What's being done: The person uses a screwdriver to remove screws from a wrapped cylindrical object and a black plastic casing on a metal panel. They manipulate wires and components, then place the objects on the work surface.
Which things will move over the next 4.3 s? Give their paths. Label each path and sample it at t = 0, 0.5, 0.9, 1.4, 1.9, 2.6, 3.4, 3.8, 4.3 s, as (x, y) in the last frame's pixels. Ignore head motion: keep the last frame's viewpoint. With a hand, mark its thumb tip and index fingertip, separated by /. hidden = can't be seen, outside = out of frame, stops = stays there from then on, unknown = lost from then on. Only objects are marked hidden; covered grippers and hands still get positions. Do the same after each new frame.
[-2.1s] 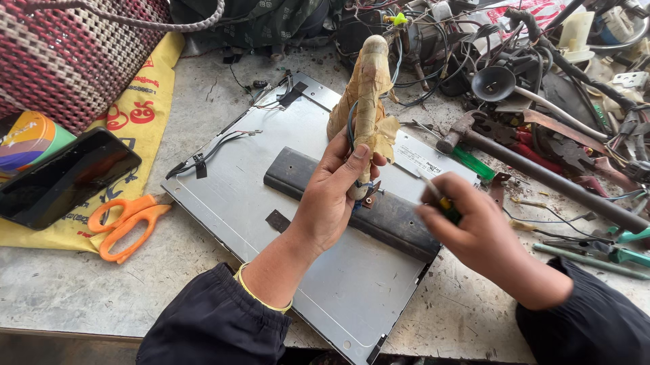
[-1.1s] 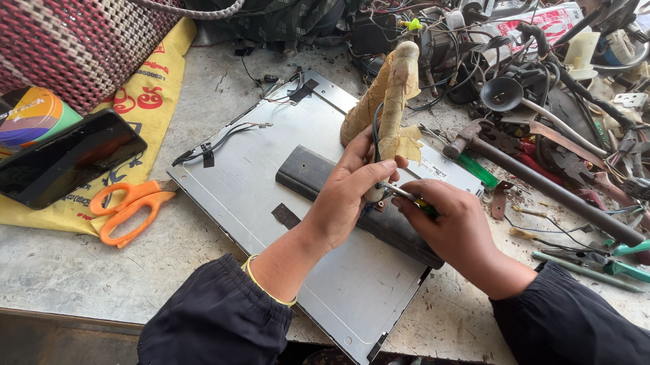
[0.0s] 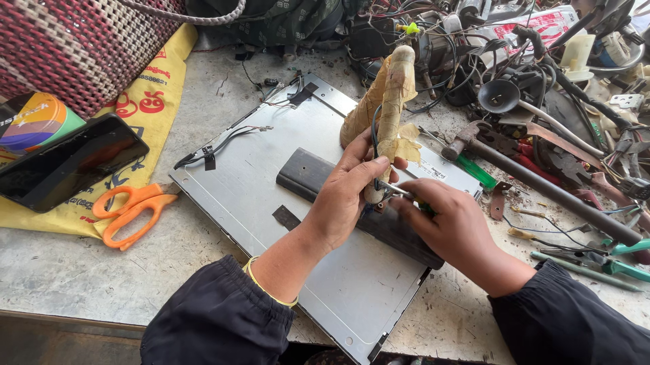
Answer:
green-handled screwdriver: (418, 203) (422, 204) (424, 202) (425, 202) (429, 203) (438, 217) (426, 211) stops
right hand: (397, 206)/(403, 191) (400, 207)/(403, 187) (399, 207)/(405, 188) (402, 202)/(403, 196) (403, 209)/(410, 186) (438, 229)/(424, 217) (428, 220)/(431, 210) (422, 219)/(428, 210) (392, 217)/(403, 197)

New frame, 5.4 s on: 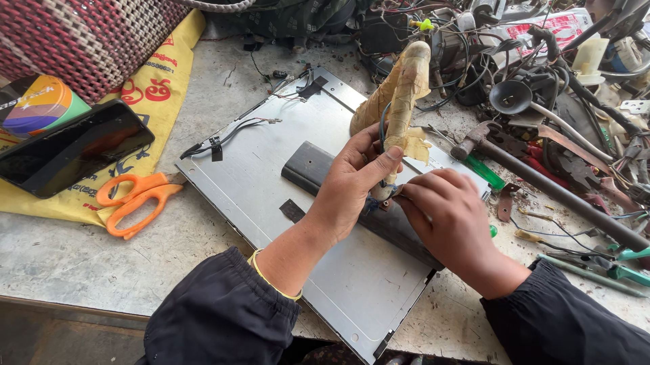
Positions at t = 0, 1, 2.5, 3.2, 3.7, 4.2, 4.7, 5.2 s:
tape-wrapped horn-shaped object: (398, 100) (412, 105) (436, 102) (443, 93) (419, 98) stops
left hand: (394, 150)/(394, 128) (411, 192)/(400, 156) (413, 177)/(423, 141) (395, 192)/(414, 141) (402, 187)/(405, 131) stops
right hand: (400, 202)/(403, 190) (413, 200)/(418, 195) (418, 197)/(416, 196) (412, 194)/(415, 186) (404, 203)/(410, 187) (416, 191)/(416, 196) (412, 201)/(415, 188) (414, 193)/(419, 185)

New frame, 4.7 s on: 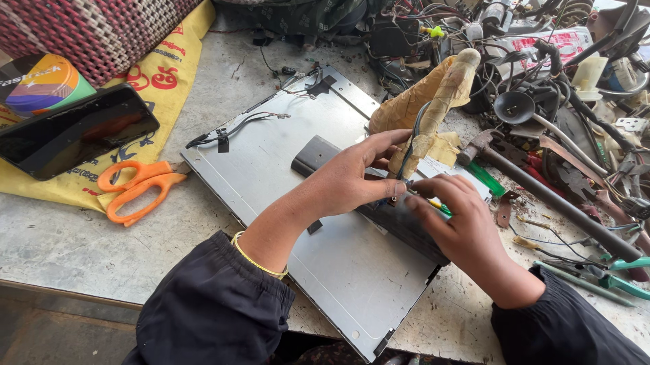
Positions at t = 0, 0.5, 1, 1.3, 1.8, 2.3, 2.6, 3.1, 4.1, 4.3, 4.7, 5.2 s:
tape-wrapped horn-shaped object: (430, 106) (428, 106) (438, 110) (437, 109) (434, 108) (430, 107) (435, 110) (423, 103) (351, 110) (361, 107) (363, 107) (354, 117)
left hand: (407, 190)/(411, 133) (408, 191)/(411, 132) (406, 193)/(418, 137) (405, 195)/(418, 136) (412, 195)/(415, 139) (406, 188)/(414, 141) (408, 188)/(421, 142) (415, 201)/(419, 141) (397, 186)/(383, 166) (402, 174)/(388, 109) (399, 184)/(400, 128) (386, 193)/(388, 151)
right hand: (412, 203)/(416, 191) (414, 196)/(420, 188) (406, 203)/(418, 187) (418, 194)/(415, 193) (414, 197)/(417, 191) (413, 199)/(409, 194) (413, 197)/(410, 200) (419, 194)/(423, 188) (410, 184)/(418, 183) (406, 184)/(403, 182) (405, 190)/(413, 186) (456, 216)/(466, 200)

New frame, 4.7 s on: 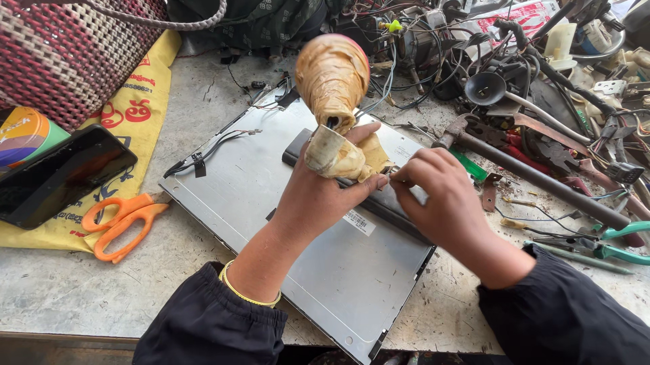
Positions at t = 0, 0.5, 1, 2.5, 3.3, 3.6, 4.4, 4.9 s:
tape-wrapped horn-shaped object: (335, 112) (331, 122) (328, 120) (326, 121) (317, 114) (316, 112) (308, 114) (310, 116)
green-handled screwdriver: (425, 189) (429, 187) (449, 180) (458, 195) (439, 198) (437, 198) (444, 178) (425, 189)
left hand: (383, 182)/(375, 128) (374, 192)/(370, 150) (373, 183)/(364, 158) (372, 180)/(368, 165) (370, 166)/(358, 163) (369, 165)/(359, 163) (363, 164)/(359, 161) (359, 172)/(351, 162)
right hand: (393, 186)/(401, 181) (449, 204)/(457, 186) (482, 196)/(478, 186) (475, 193)/(473, 209) (454, 199)/(441, 215) (451, 200)/(438, 216) (447, 190)/(462, 177) (427, 200)/(436, 191)

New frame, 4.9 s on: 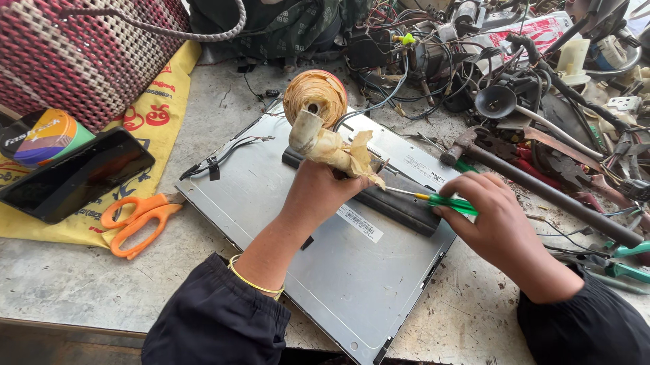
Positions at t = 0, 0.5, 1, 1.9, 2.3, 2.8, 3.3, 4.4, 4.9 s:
tape-wrapped horn-shaped object: (321, 124) (346, 142) (358, 151) (341, 168) (346, 186) (321, 178) (337, 197) (398, 203) (332, 162)
green-handled screwdriver: (432, 199) (443, 203) (434, 233) (439, 201) (434, 210) (418, 223) (421, 229) hidden (422, 236)
left hand: (367, 179)/(360, 169) (391, 204)/(382, 164) (394, 202)/(410, 164) (389, 213)/(397, 168) (393, 218)/(401, 159) (355, 202)/(387, 175) (393, 192)/(398, 160) (411, 251)/(377, 127) (379, 184)/(397, 146)
right hand: (435, 210)/(443, 201) (414, 189)/(413, 185) (422, 186)/(421, 183) (414, 190)/(417, 182) (414, 190)/(416, 185) (404, 196)/(413, 183) (405, 195)/(417, 191) (412, 211)/(410, 194) (408, 194)/(420, 188)

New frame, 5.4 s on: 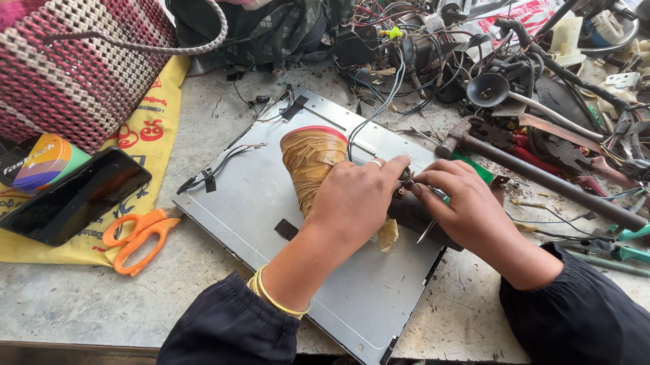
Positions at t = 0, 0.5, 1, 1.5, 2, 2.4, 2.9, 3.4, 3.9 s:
tape-wrapped horn-shaped object: (313, 177) (313, 177) (310, 177) (311, 176) (303, 178) (304, 189) stops
green-handled screwdriver: (442, 203) (443, 199) (431, 225) (446, 200) (441, 205) (448, 206) stops
left hand: (387, 181)/(402, 156) (392, 183)/(405, 156) (393, 184)/(402, 155) (399, 185)/(401, 154) (395, 187)/(393, 174) (395, 194)/(386, 186) stops
right hand: (416, 191)/(417, 181) (417, 190)/(419, 179) (413, 188)/(430, 187) (419, 187)/(419, 181) (413, 198)/(415, 184) (418, 199)/(432, 193) (420, 199)/(426, 195) (422, 200)/(423, 196) (419, 200)/(429, 195)

